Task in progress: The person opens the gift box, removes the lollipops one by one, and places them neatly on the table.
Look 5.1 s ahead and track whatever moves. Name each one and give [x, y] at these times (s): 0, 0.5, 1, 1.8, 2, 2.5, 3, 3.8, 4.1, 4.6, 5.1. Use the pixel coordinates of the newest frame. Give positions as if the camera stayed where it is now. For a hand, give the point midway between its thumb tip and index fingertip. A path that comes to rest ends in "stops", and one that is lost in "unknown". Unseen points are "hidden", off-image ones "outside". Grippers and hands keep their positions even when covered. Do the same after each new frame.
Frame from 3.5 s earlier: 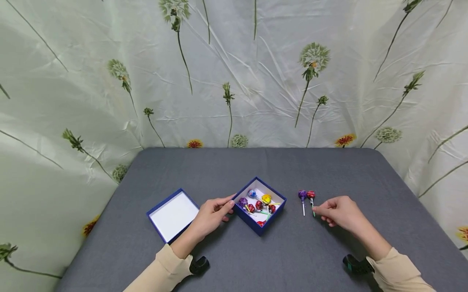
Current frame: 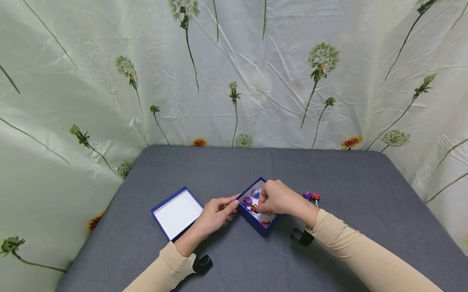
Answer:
light purple lollipop with yellow stick: [249, 202] [250, 202] [253, 200] [259, 191] [261, 188] [268, 184] [279, 183] [307, 183] [317, 187] [328, 193] [326, 198]
right hand: [259, 211] [262, 207] [265, 202] [274, 194] [276, 193] [285, 190] [295, 192] [323, 193] [333, 196] [342, 201] [339, 213]

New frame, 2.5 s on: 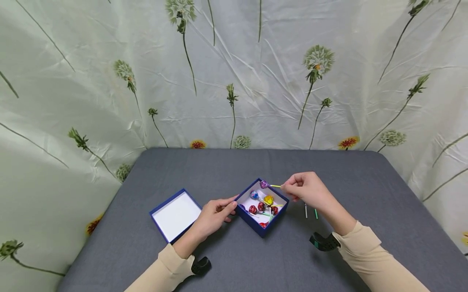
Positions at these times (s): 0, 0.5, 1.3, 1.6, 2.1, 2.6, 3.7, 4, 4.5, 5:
light purple lollipop with yellow stick: [265, 185] [276, 184] [304, 183] [314, 187] [324, 193] [323, 197] [322, 199] [323, 199] [322, 201] [321, 204]
right hand: [282, 191] [293, 192] [320, 193] [330, 196] [339, 201] [336, 212] [328, 223] stops

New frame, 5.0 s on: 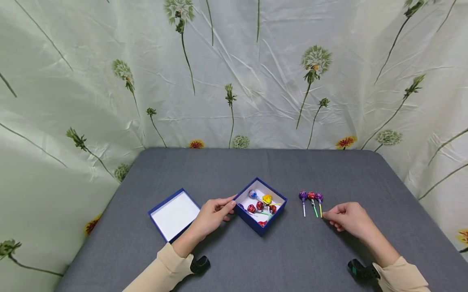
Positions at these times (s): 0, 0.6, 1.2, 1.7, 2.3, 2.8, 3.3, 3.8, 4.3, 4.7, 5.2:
red lollipop with yellow stick: [260, 206] [260, 206] [260, 206] [260, 206] [260, 206] [260, 206] [259, 206] [260, 206] [259, 204] [258, 201] [258, 194]
right hand: [326, 221] [318, 206] [292, 192] [278, 194] [272, 202] [275, 205] [274, 206] [273, 203] [271, 202] [272, 198] [272, 196]

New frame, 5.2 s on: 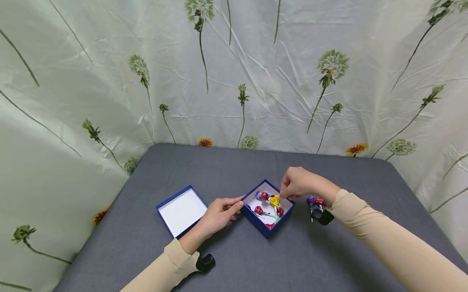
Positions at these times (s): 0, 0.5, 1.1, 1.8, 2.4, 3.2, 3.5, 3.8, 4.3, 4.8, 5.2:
red lollipop with yellow stick: [266, 196] [270, 190] [275, 188] [289, 186] [307, 185] [334, 193] [341, 199] [341, 205] stops
right hand: [282, 199] [287, 195] [291, 195] [303, 197] [317, 201] [336, 212] [340, 218] [341, 223] stops

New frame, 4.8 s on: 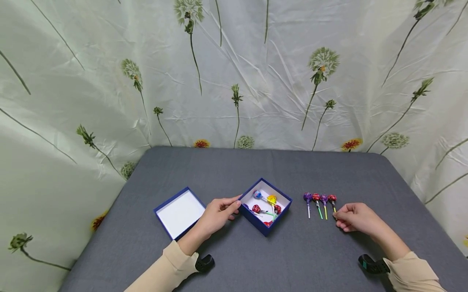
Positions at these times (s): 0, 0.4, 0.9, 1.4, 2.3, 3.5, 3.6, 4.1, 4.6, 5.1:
right hand: [335, 220] [335, 220] [335, 221] [334, 215] [317, 196] [276, 197] [273, 200] [261, 211] [262, 218] [262, 219]

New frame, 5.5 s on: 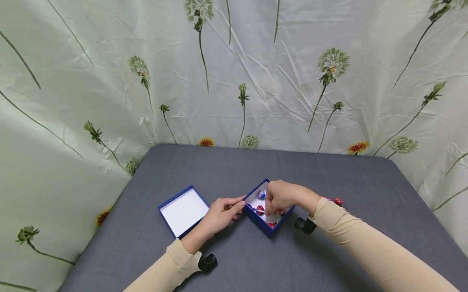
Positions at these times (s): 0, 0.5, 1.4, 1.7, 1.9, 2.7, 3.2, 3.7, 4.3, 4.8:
dark purple lollipop with white stick: [250, 207] [252, 209] [259, 202] [264, 196] [268, 191] [295, 184] [313, 187] [331, 189] [345, 197] [350, 203]
right hand: [267, 215] [269, 208] [277, 199] [283, 195] [288, 193] [317, 192] [334, 195] [350, 202] [364, 212] [370, 218]

